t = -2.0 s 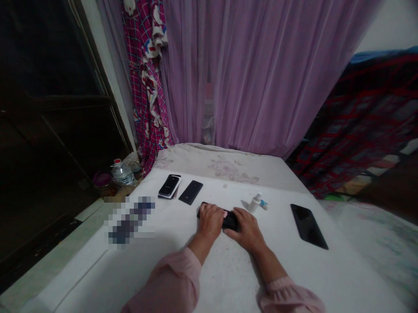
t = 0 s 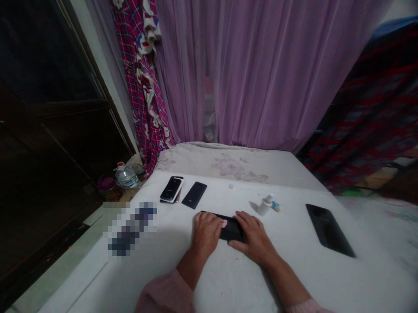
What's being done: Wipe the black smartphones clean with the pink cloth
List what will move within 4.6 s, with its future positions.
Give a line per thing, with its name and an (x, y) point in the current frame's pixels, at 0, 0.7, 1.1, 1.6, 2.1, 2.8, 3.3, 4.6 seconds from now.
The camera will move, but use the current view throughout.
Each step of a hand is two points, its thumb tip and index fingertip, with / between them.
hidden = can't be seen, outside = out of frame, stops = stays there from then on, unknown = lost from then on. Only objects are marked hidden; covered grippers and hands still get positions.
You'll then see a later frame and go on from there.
pink cloth: (223, 223) (224, 218) (217, 215) (217, 214) (225, 220) (223, 220) (215, 216) (227, 225)
left hand: (221, 223)/(225, 224) (222, 217)/(226, 219) (216, 214)/(219, 216) (215, 214)/(218, 216) (223, 219)/(226, 221) (221, 220)/(224, 222) (213, 216)/(216, 218) (224, 225)/(227, 227)

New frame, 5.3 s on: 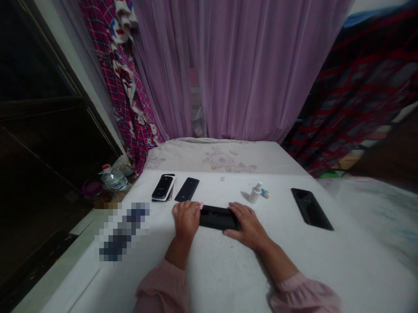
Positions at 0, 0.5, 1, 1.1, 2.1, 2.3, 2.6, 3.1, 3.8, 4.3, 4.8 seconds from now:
pink cloth: (201, 206) (224, 221) (207, 209) (204, 207) (211, 211) (204, 207) (211, 211) (218, 215) (200, 206) (212, 211) (223, 217)
left hand: (197, 206)/(201, 206) (220, 220)/(224, 221) (205, 209)/(208, 209) (201, 207)/(204, 207) (208, 211)/(212, 212) (200, 207)/(204, 207) (209, 212)/(212, 213) (214, 215)/(218, 217) (197, 207)/(197, 204) (209, 211)/(211, 212) (218, 219)/(222, 217)

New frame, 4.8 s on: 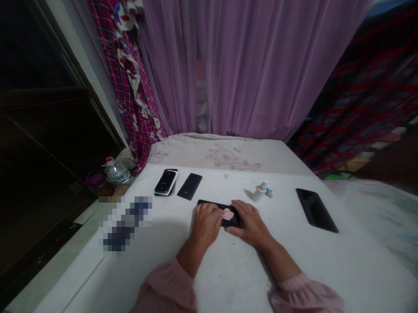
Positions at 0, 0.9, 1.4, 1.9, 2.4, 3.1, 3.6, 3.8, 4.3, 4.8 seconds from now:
pink cloth: (226, 214) (215, 205) (224, 212) (206, 200) (230, 217) (208, 202) (224, 212) (233, 219) (212, 202) (212, 203)
left hand: (221, 215)/(225, 214) (212, 207)/(214, 206) (219, 212)/(223, 211) (201, 201)/(203, 200) (225, 218)/(228, 216) (203, 202)/(206, 202) (220, 215)/(222, 215) (228, 221)/(231, 219) (208, 204)/(210, 203) (210, 206)/(212, 205)

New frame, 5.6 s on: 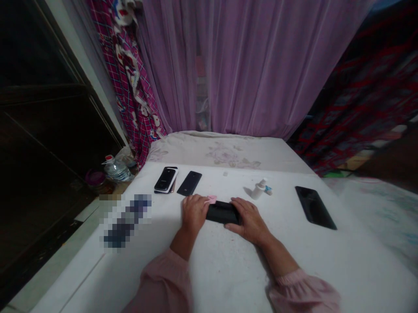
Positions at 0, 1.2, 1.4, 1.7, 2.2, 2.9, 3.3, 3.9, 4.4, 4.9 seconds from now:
pink cloth: (211, 200) (213, 200) (202, 195) (209, 198) (230, 217) (198, 197) (205, 202) (231, 212) (206, 196) (213, 201)
left hand: (207, 202)/(210, 201) (209, 202)/(211, 201) (200, 198)/(201, 197) (206, 201)/(208, 199) (224, 214)/(229, 216) (197, 200)/(197, 199) (202, 206)/(203, 205) (229, 214)/(231, 214) (204, 200)/(206, 199) (212, 204)/(214, 203)

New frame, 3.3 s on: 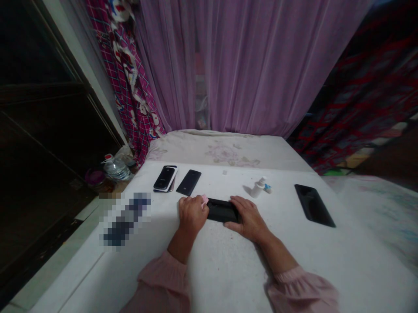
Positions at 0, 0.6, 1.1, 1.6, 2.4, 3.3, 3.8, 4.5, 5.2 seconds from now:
pink cloth: (204, 201) (231, 210) (206, 195) (213, 200) (210, 199) (229, 216) (214, 219) (205, 198) (229, 212)
left hand: (202, 205)/(203, 204) (229, 213)/(230, 212) (204, 198)/(206, 198) (211, 203)/(213, 201) (207, 201)/(208, 201) (224, 216)/(227, 217) (207, 212)/(210, 216) (199, 197)/(200, 197) (226, 211)/(227, 211)

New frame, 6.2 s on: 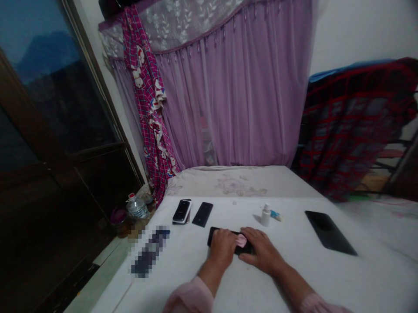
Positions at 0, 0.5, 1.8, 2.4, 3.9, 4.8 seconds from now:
pink cloth: (241, 241) (222, 236) (228, 255) stops
shiny blue smartphone with cable: (151, 251) (151, 251) (154, 244) (154, 244) (150, 238) (150, 248)
left hand: (237, 239)/(238, 240) (218, 237)/(220, 239) (160, 245)/(149, 239) (159, 247)/(149, 237) (154, 241)/(149, 236) (191, 243)/(188, 230)

